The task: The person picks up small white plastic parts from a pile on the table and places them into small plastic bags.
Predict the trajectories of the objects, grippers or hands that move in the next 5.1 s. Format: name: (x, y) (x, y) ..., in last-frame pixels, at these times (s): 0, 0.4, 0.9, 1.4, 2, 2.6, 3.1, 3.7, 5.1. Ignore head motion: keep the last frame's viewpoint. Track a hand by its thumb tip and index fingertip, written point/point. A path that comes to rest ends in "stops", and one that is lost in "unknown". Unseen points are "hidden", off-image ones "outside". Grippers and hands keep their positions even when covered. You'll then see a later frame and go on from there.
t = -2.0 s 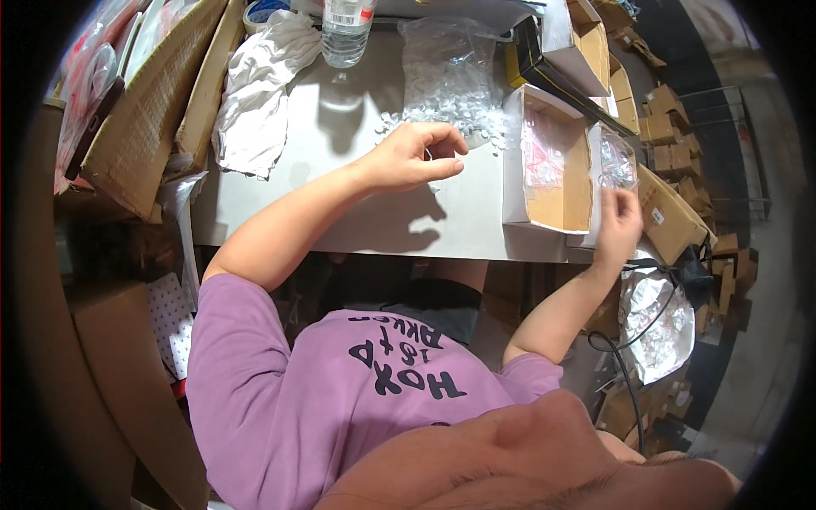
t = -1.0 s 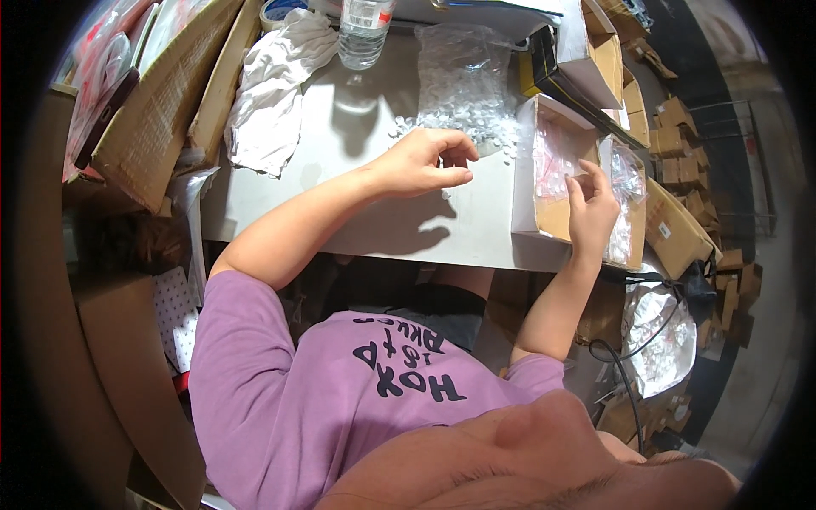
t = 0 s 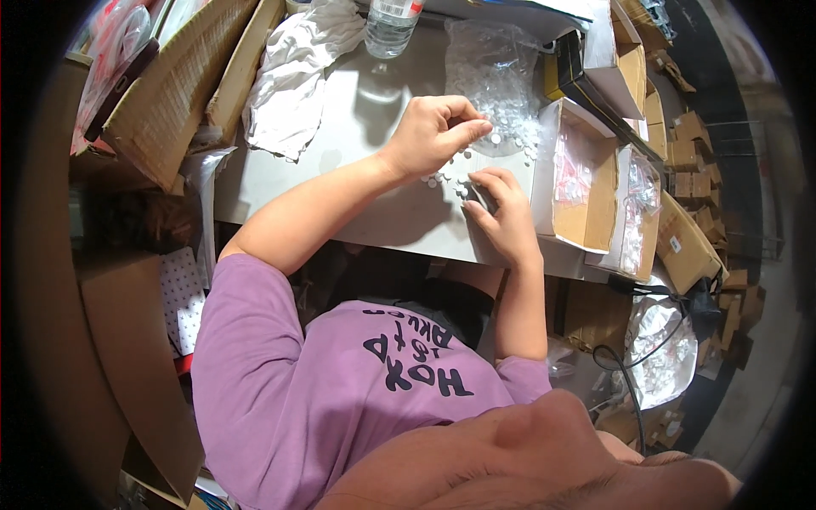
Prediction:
small clear zip bag: (490, 129) (489, 113) (487, 119) (483, 145) (484, 160) (483, 163) (495, 174) (498, 171) hidden
few small white plastic parts: (462, 190) (462, 190) (460, 190) (480, 191) (495, 145) (484, 164) (494, 174) (493, 175) hidden
left hand: (483, 131)/(481, 129) (486, 116)/(486, 112) (486, 121)/(481, 121) (487, 155)/(481, 143) (485, 179)/(486, 156) (485, 178)/(490, 156) (489, 189)/(496, 169) (496, 169)/(497, 160) (494, 181)/(502, 165)
right hand: (471, 205)/(473, 179) (468, 201)/(473, 177) (463, 198)/(463, 189) (486, 199)/(484, 191) (506, 162)/(502, 149) (509, 174)/(510, 166) (499, 189)/(501, 178) (508, 181)/(513, 177) (572, 169)/(578, 163)

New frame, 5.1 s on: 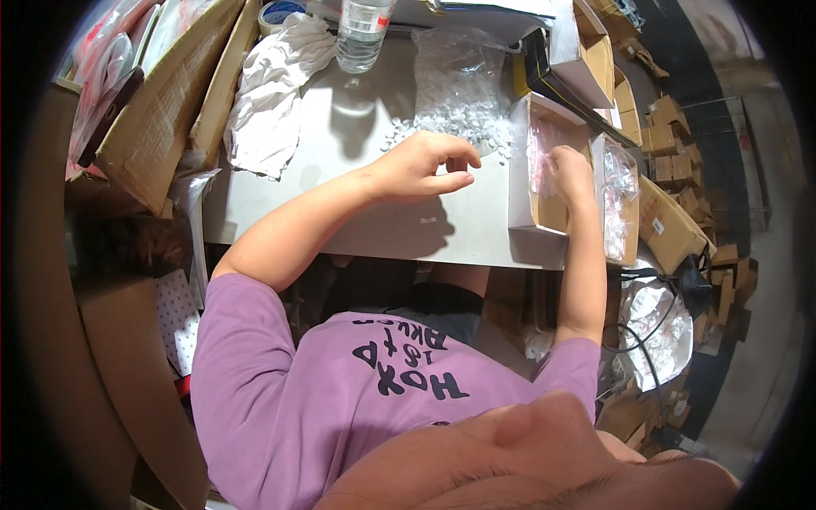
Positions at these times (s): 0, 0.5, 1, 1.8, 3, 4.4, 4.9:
small clear zip bag: (548, 166) (499, 148) (443, 127) (455, 133) (458, 157) (453, 148) (450, 159)
left hand: (469, 181)/(475, 165) (471, 168)/(474, 156) (446, 118)/(445, 113) (456, 131)/(452, 130) (456, 140)/(447, 141) (460, 157)/(447, 151) (457, 173)/(453, 153)
right hand: (547, 164)/(553, 157) (518, 166)/(512, 140) (434, 189)/(437, 147) (447, 185)/(450, 167) (470, 169)/(470, 161) (475, 186)/(472, 178) (467, 186)/(466, 178)

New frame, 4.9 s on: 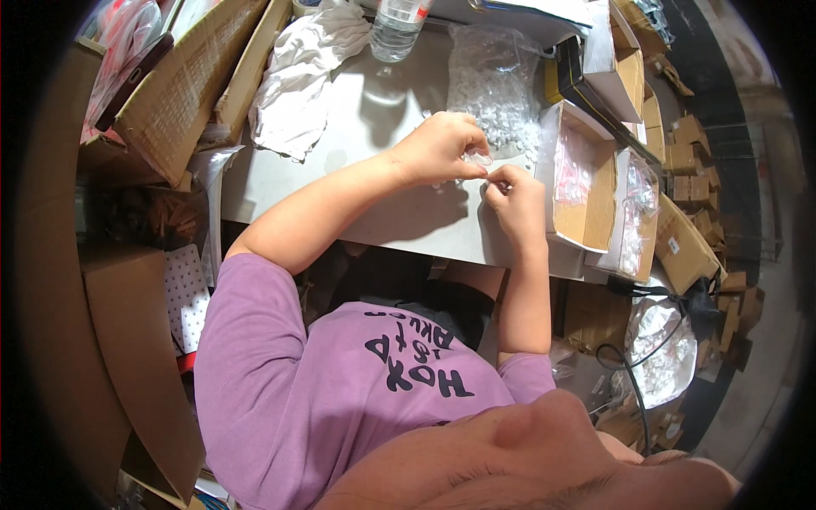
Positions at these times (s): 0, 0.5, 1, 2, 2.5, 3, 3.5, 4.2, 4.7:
small clear zip bag: (478, 158) (476, 164) (473, 145) (480, 179) (475, 177) (496, 176) (476, 193) (642, 228) hidden
few small white plastic parts: (487, 180) (478, 156) (473, 146) (480, 182) (473, 179) (493, 179) (474, 194) hidden hidden
left hand: (484, 173)/(481, 152) (475, 181)/(477, 164) (477, 154)/(478, 134) (471, 199)/(494, 181) (469, 194)/(482, 175) (478, 183)/(489, 167) (487, 173)/(479, 175) (481, 123)/(481, 120) (345, 103)/(341, 87)
right hand: (492, 187)/(492, 178) (490, 166)/(490, 151) (474, 177)/(474, 160) (495, 173)/(495, 163) (492, 181)/(494, 166) (505, 174)/(507, 173) (486, 184)/(486, 182) (641, 227)/(637, 235) (564, 200)/(567, 203)

